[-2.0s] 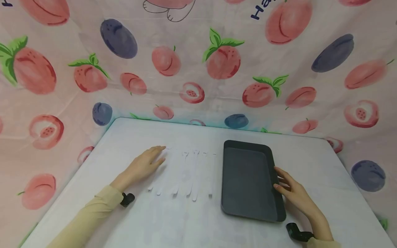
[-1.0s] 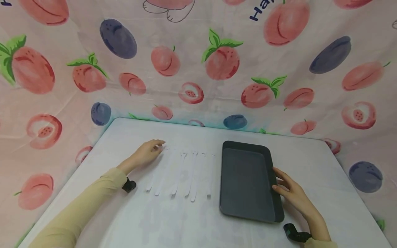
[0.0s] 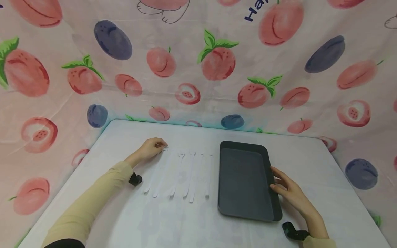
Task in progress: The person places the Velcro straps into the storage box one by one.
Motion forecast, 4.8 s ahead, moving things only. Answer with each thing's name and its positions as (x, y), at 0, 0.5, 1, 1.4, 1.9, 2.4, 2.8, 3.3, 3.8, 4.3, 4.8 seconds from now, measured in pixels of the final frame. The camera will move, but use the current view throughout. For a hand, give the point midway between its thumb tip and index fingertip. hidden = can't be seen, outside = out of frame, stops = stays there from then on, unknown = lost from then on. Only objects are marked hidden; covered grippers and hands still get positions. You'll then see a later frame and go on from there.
white Velcro strap: (155, 170) (155, 170) (155, 170) (155, 170) (155, 169) (154, 169) (154, 169) (153, 170) (152, 171) (154, 178) (164, 178)

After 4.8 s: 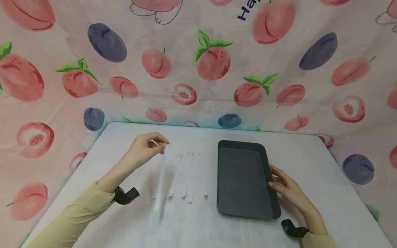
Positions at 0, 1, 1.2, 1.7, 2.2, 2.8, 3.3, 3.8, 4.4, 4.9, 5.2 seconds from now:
white Velcro strap: (161, 178) (190, 170) (196, 169) (211, 168) (225, 167) (238, 169) (247, 171) (254, 172) (259, 179) (263, 182) (263, 181)
left hand: (168, 144) (194, 138) (200, 138) (213, 136) (227, 135) (240, 137) (249, 141) (254, 144) (259, 151) (260, 156) (258, 156)

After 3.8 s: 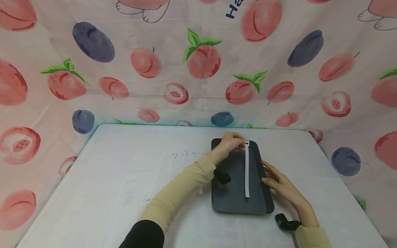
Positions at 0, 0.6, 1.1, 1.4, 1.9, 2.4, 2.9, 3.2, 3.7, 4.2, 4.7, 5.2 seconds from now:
white Velcro strap: (247, 169) (252, 176) (256, 178) stops
left hand: (247, 142) (252, 148) (252, 153) (251, 153) (251, 154) (249, 154) (248, 153) (248, 154) (246, 158) (233, 159) (213, 161) (188, 163)

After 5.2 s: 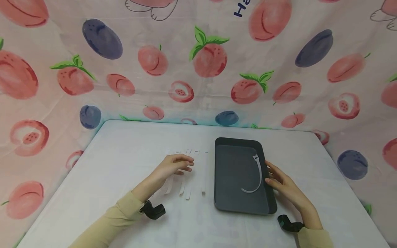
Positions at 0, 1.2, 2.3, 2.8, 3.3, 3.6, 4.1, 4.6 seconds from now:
left hand: (192, 161) (167, 146) stops

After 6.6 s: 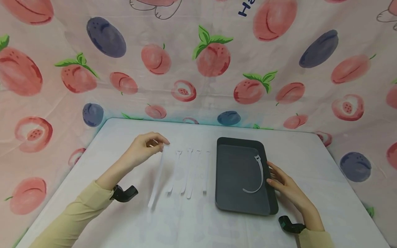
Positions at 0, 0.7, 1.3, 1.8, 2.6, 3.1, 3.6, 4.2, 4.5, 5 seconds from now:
white Velcro strap: (158, 176) (179, 178) (207, 178) (229, 178) (248, 172) (251, 173) (251, 178) stops
left hand: (167, 145) (191, 144) (220, 145) (241, 144) (252, 140) (252, 143) (250, 150) stops

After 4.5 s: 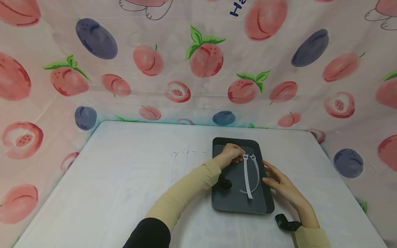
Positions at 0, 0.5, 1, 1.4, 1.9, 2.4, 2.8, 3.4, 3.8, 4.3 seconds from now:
left hand: (245, 153) (245, 151) (245, 154) (244, 159) (236, 159) (219, 161) (202, 159) (182, 156) (171, 153) (170, 147)

